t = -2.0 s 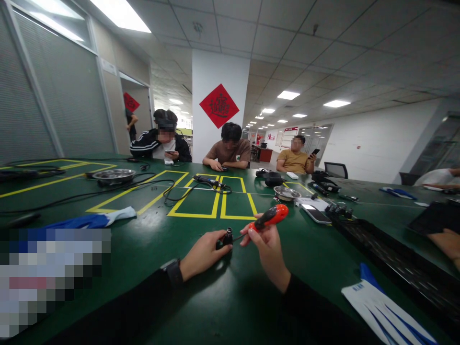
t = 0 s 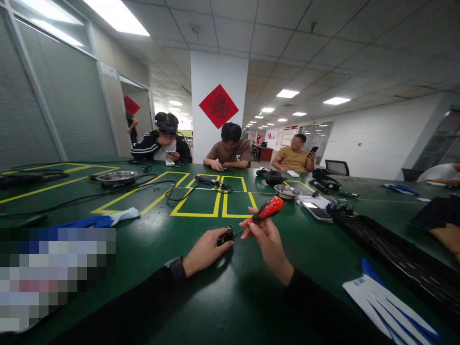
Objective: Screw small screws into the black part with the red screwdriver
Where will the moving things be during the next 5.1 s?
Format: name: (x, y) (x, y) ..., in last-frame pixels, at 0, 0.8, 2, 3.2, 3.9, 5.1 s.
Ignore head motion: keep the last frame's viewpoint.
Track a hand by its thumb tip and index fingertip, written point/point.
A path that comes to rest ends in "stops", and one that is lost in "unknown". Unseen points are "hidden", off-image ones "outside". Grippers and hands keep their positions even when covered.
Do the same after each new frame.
red and black screwdriver: (264, 213) (260, 214) (291, 218) (266, 221) stops
small black part: (226, 236) (226, 236) (228, 236) hidden hidden (236, 246)
left hand: (233, 242)/(233, 241) (234, 242)/(235, 239) (232, 247)/(233, 223) (159, 206)/(156, 204) (165, 200)/(166, 202) (213, 224)/(209, 208)
right hand: (253, 224)/(252, 213) (254, 226)/(250, 216) (277, 215)/(275, 213) (256, 222)/(255, 220) (255, 223)/(253, 221) (257, 220)/(255, 218)

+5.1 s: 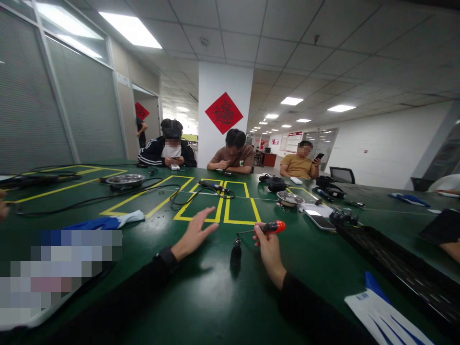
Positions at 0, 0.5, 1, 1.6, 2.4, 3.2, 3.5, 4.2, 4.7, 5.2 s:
red and black screwdriver: (268, 228) (269, 230) (266, 229) (266, 231) (269, 234) (264, 235) stops
left hand: (215, 230)/(211, 213) (186, 214)/(159, 209) (196, 210)/(189, 204) (208, 233)/(208, 223) (228, 246)/(231, 233) (223, 224)/(230, 231) (224, 227)/(231, 234) (206, 212)/(222, 219) (213, 246)/(222, 223) (221, 244)/(220, 223)
right hand: (258, 228)/(256, 225) (257, 229)/(256, 227) (255, 228)/(253, 227) (254, 229)/(252, 228) (256, 230)/(256, 228) (253, 232)/(252, 230) (251, 234)/(250, 232) stops

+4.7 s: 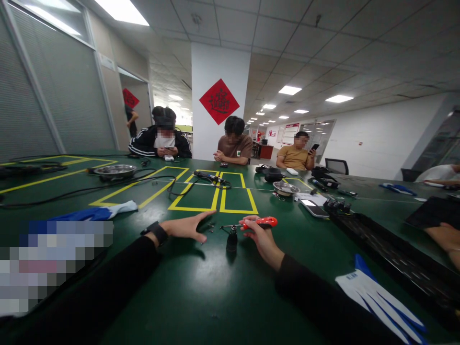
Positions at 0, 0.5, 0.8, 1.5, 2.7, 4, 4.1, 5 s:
red and black screwdriver: (260, 223) (259, 223) (262, 224) (261, 224) (243, 239) stops
left hand: (208, 233)/(218, 211) (217, 231)/(215, 212) (215, 234)/(217, 218) (219, 223)/(219, 224) (225, 227)/(227, 227) (238, 245)/(236, 221) (237, 247)/(237, 224) (235, 240)/(233, 233)
right hand: (247, 221)/(246, 220) (247, 221)/(245, 221) (249, 221)/(247, 220) (250, 221)/(249, 219) (249, 226)/(242, 221) (249, 225)/(247, 225) (249, 225)/(247, 225) (235, 236)/(235, 236)

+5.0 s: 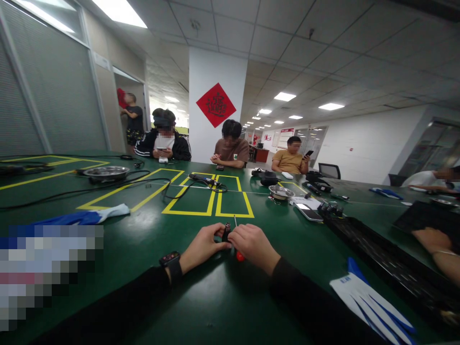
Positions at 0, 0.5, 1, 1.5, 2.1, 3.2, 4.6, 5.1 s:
red and black screwdriver: (239, 246) (239, 246) (239, 246) (238, 248) (243, 231) (261, 237) (257, 223) (260, 222)
right hand: (231, 241)/(231, 241) (230, 245)/(232, 245) (243, 232)/(235, 229) (240, 240)/(234, 239) (245, 231)/(243, 224) (246, 243)/(245, 235) (242, 233)/(244, 222) (244, 233)/(245, 222)

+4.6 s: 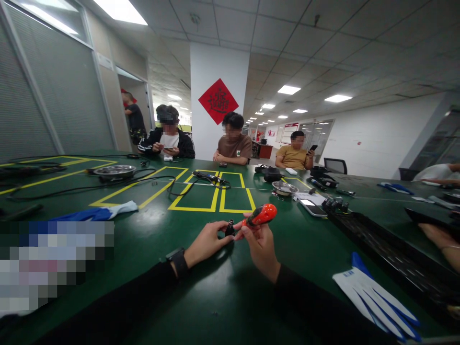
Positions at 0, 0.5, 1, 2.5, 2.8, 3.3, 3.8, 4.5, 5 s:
red and black screwdriver: (259, 218) (261, 217) (260, 212) (264, 213) (259, 208) (261, 205) (263, 206) (263, 206) (271, 210)
right hand: (245, 227)/(246, 217) (246, 228)/(247, 217) (248, 225)/(248, 213) (248, 221)/(254, 216) (247, 220)/(251, 212) (253, 218)/(252, 208) (255, 216)/(254, 206) (253, 217)/(254, 211) (253, 217)/(253, 213)

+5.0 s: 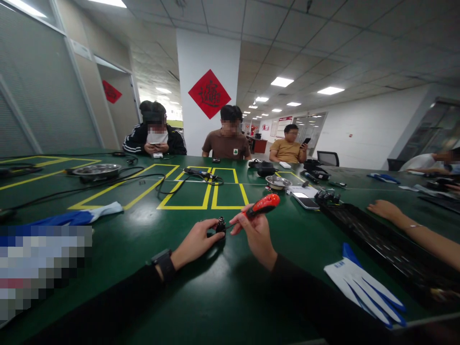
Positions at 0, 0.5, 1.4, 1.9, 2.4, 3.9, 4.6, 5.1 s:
red and black screwdriver: (260, 207) (246, 205) (248, 210) (251, 209) (254, 210) (250, 203) (261, 207) (252, 214)
left hand: (223, 235)/(225, 228) (221, 235)/(222, 230) (222, 238)/(223, 229) (222, 237)/(223, 230) (221, 235)/(224, 228) (221, 234)/(222, 230) (222, 236)/(224, 227) (208, 222)/(211, 213)
right hand: (241, 215)/(242, 210) (231, 219)/(236, 210) (235, 222)/(236, 212) (235, 222)/(237, 213) (236, 219)/(241, 207) (239, 215)/(238, 207) (248, 215)/(246, 209) (241, 214)/(244, 207)

